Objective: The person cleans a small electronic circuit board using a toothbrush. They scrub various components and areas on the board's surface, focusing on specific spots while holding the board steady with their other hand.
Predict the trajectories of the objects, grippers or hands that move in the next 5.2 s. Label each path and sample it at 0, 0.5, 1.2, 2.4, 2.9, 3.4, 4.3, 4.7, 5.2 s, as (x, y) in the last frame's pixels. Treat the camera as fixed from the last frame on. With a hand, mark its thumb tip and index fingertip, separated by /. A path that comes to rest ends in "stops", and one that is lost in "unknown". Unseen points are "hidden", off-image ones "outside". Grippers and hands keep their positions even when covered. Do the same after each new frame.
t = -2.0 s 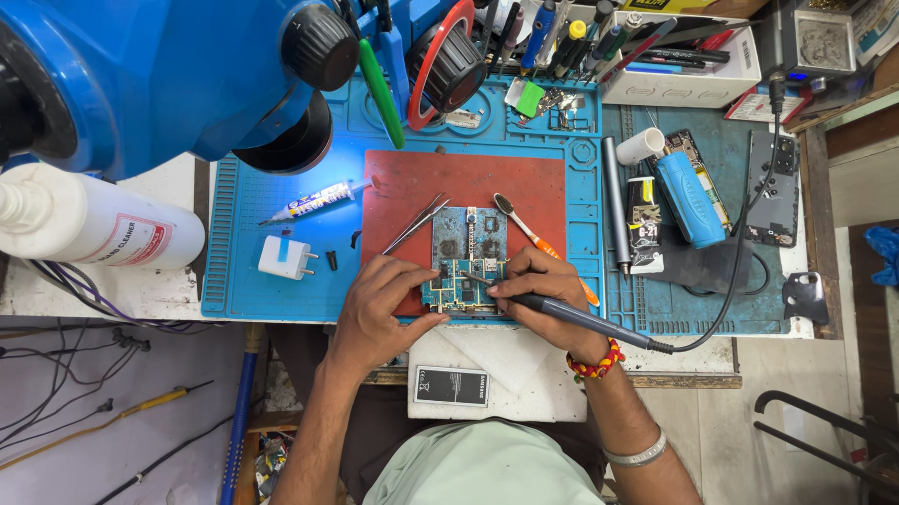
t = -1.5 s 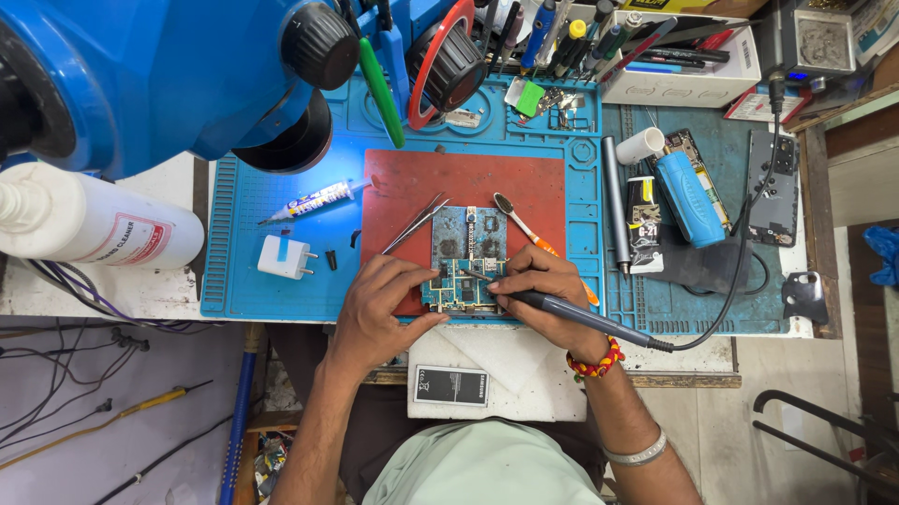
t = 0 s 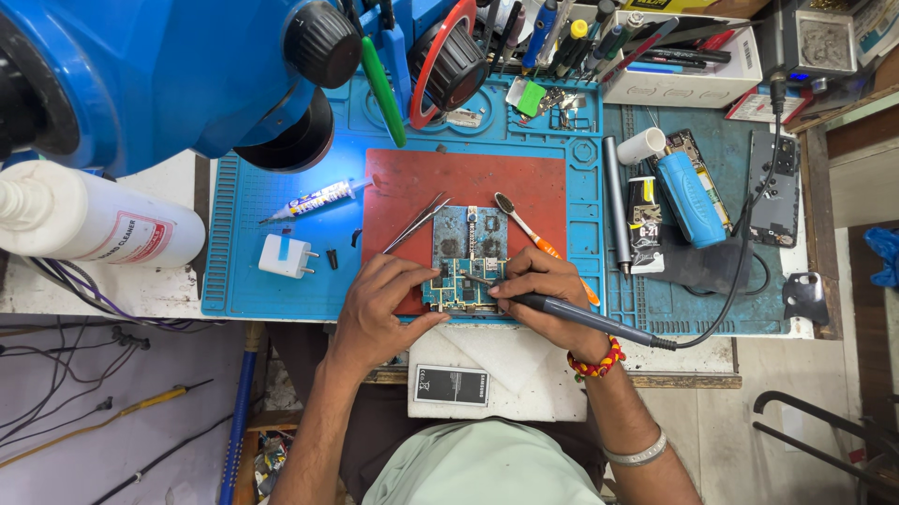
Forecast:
right hand: (502, 303)/(495, 290) (503, 301)/(494, 292) (503, 304)/(496, 291) (503, 302)/(497, 289) (503, 303)/(497, 290) (501, 302)/(495, 289) (504, 301)/(498, 286) (503, 304)/(497, 289) (509, 284)/(511, 267)

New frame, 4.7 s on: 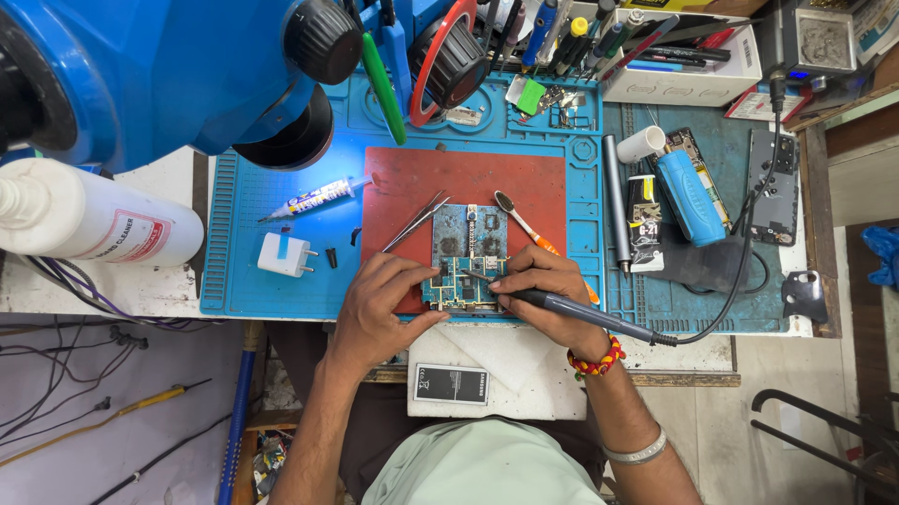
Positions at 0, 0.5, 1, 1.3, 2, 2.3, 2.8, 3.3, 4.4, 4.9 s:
grey soldering iron: (566, 306) (579, 300) (585, 295) (580, 296) (573, 298) (570, 301) stops
right hand: (502, 302)/(496, 287) (508, 282)/(510, 265) (516, 281)/(524, 267) (511, 289)/(517, 279) (503, 289)/(509, 276) (502, 291)/(507, 278) (500, 296)/(503, 281) (502, 295)/(506, 282) (500, 295)/(501, 278) (499, 292)/(499, 274)

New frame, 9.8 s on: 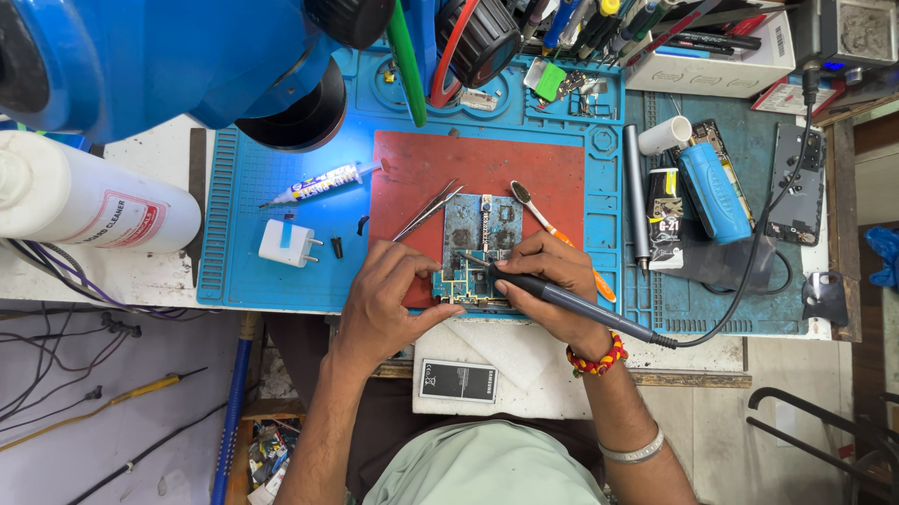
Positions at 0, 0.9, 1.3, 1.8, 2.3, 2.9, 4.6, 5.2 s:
grey soldering iron: (563, 299) (578, 312) (571, 333) (572, 333) (570, 333) (569, 334) (833, 61) (833, 61)
right hand: (499, 286)/(503, 267) (512, 295)/(518, 278) (508, 329)/(510, 312) (508, 327)/(509, 311) (508, 328)/(508, 312) (506, 330)/(504, 312) outside (570, 254)/(577, 234)

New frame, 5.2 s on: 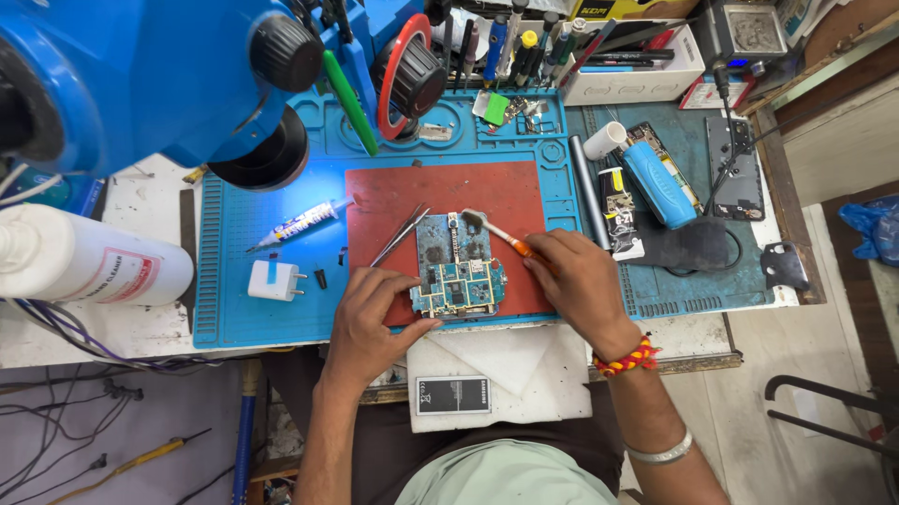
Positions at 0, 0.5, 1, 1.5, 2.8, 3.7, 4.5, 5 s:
orange and white toothbrush: (518, 245) (536, 280) (519, 272) (507, 273) (515, 266) (492, 269) (509, 275) (514, 272)
right hand: (528, 259)/(531, 240) (543, 288)/(538, 274) (520, 277)/(520, 267) (507, 277)/(505, 271) (514, 272)/(511, 262) (493, 276)/(490, 266) (510, 281)/(507, 271) (513, 277)/(510, 268)

